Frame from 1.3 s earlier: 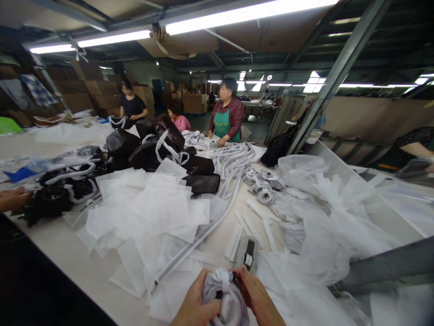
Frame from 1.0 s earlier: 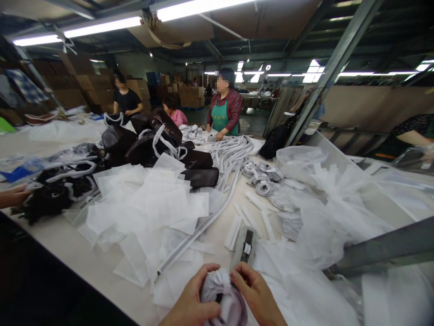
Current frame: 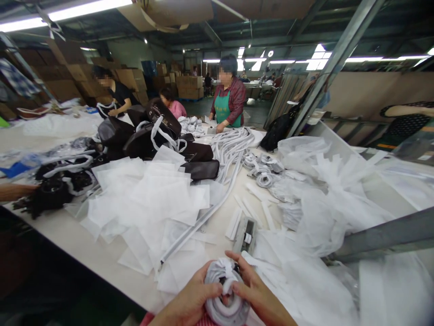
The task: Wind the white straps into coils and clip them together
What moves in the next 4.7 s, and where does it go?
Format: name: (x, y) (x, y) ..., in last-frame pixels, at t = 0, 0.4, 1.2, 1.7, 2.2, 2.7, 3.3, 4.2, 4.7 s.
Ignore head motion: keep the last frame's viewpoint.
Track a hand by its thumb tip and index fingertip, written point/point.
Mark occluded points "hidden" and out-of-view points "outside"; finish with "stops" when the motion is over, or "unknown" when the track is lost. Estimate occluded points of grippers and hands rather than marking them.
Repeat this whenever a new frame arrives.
white wrapped strap with dark ends: (226, 291) (225, 293) (228, 289) (228, 294) (230, 302) (230, 305) (232, 307) (232, 304) (237, 313)
left hand: (226, 296)/(229, 269) (215, 315)/(227, 272) (220, 282)/(228, 268) (221, 274)/(228, 262) (226, 272)/(229, 276) (237, 278)/(234, 273) (235, 287)/(233, 283) (238, 275)/(231, 272) (241, 291)/(240, 286)
right hand: (233, 276)/(226, 253) (232, 286)/(224, 283) (235, 282)/(230, 253) (237, 270)/(229, 265) (242, 272)/(238, 278) (235, 274)/(237, 281) (251, 273)/(254, 285) (239, 266)/(242, 277) (256, 269)/(258, 279)

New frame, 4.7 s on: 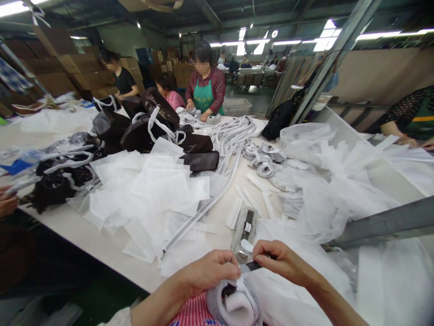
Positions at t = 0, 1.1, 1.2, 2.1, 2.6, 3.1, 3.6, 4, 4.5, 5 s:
white wrapped strap with dark ends: (235, 300) (236, 283) (236, 283) (231, 284) (231, 286) (236, 282) (231, 294) (230, 291) (223, 299) (225, 309)
left hand: (239, 279)/(238, 274) (224, 290)/(232, 270) (223, 290)/(231, 270) (213, 293)/(219, 273) (234, 261)/(230, 270) (230, 290)/(233, 261) (226, 296)/(245, 260) (236, 316)/(247, 276) (245, 299)/(238, 279) (233, 301)/(227, 295)
right hand: (254, 258)/(256, 267) (245, 280)/(238, 248) (245, 281)/(237, 249) (237, 281)/(231, 254) (242, 289)/(232, 275) (241, 281)/(237, 270) (244, 274)/(232, 274) (250, 259)/(243, 251) (247, 255)/(243, 240) (257, 272)/(250, 260)

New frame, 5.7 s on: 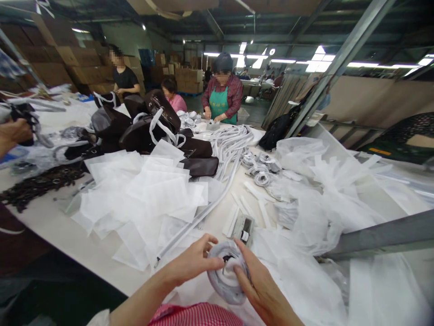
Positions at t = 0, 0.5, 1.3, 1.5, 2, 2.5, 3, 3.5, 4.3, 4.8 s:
white wrapped strap with dark ends: (228, 272) (225, 290) (224, 278) (223, 274) (220, 270) (218, 268) (213, 275) (217, 282) (215, 274) (212, 275)
right hand: (236, 268)/(233, 243) (235, 284)/(226, 258) (234, 277)/(228, 276) (234, 270)/(229, 269) (228, 279)/(225, 280) (225, 278)/(218, 274) (224, 278)/(219, 282) (226, 278)/(222, 271) (225, 266)/(221, 268) (221, 262)/(219, 271)

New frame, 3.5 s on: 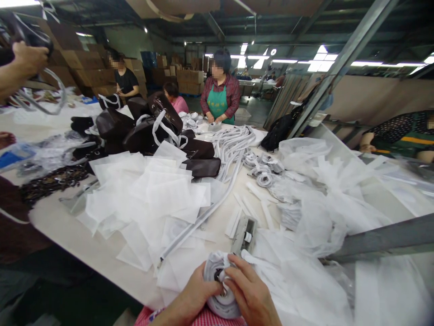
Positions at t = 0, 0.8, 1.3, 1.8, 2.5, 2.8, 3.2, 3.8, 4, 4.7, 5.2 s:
white wrapped strap with dark ends: (222, 283) (220, 275) (217, 275) (217, 272) (216, 265) (221, 273) (223, 278) (223, 279) (222, 281) (225, 280) (222, 268)
left hand: (223, 294)/(227, 269) (222, 280)/(226, 268) (218, 271)/(224, 266) (217, 279)/(221, 266) (218, 273)/(219, 260) (219, 278)/(225, 265) (221, 282)/(229, 269) (222, 280)/(230, 270) (222, 281)/(227, 277) (225, 281)/(236, 272) (224, 276)/(226, 265)
right hand: (230, 279)/(227, 272) (230, 267)/(225, 269) (225, 263)/(224, 272) (224, 264)/(223, 271) (224, 257)/(223, 269) (231, 266)/(228, 274) (229, 270)/(228, 279) (230, 277)/(227, 270) (227, 280)/(226, 289) (226, 287)/(233, 296) (228, 274)/(231, 276)

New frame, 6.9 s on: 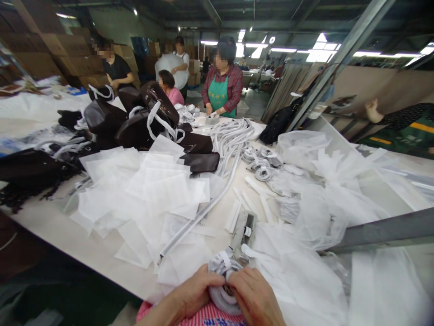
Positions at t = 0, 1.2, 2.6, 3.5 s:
left hand: (225, 288)/(237, 271) (231, 282)/(238, 267) (233, 292)/(240, 272) (228, 283)/(234, 259)
right hand: (234, 284)/(230, 291) (236, 282)/(238, 265) (238, 287)/(234, 263) (237, 274)/(238, 249)

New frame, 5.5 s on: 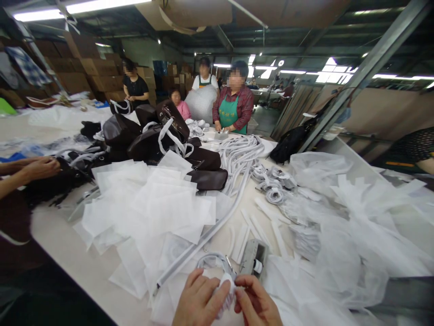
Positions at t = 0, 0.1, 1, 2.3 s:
white wrapped strap with dark ends: (217, 283) (218, 286) (202, 290) (206, 300)
left hand: (222, 304)/(229, 285) (218, 306)/(226, 290) (189, 301)/(195, 267) (194, 290)/(201, 270)

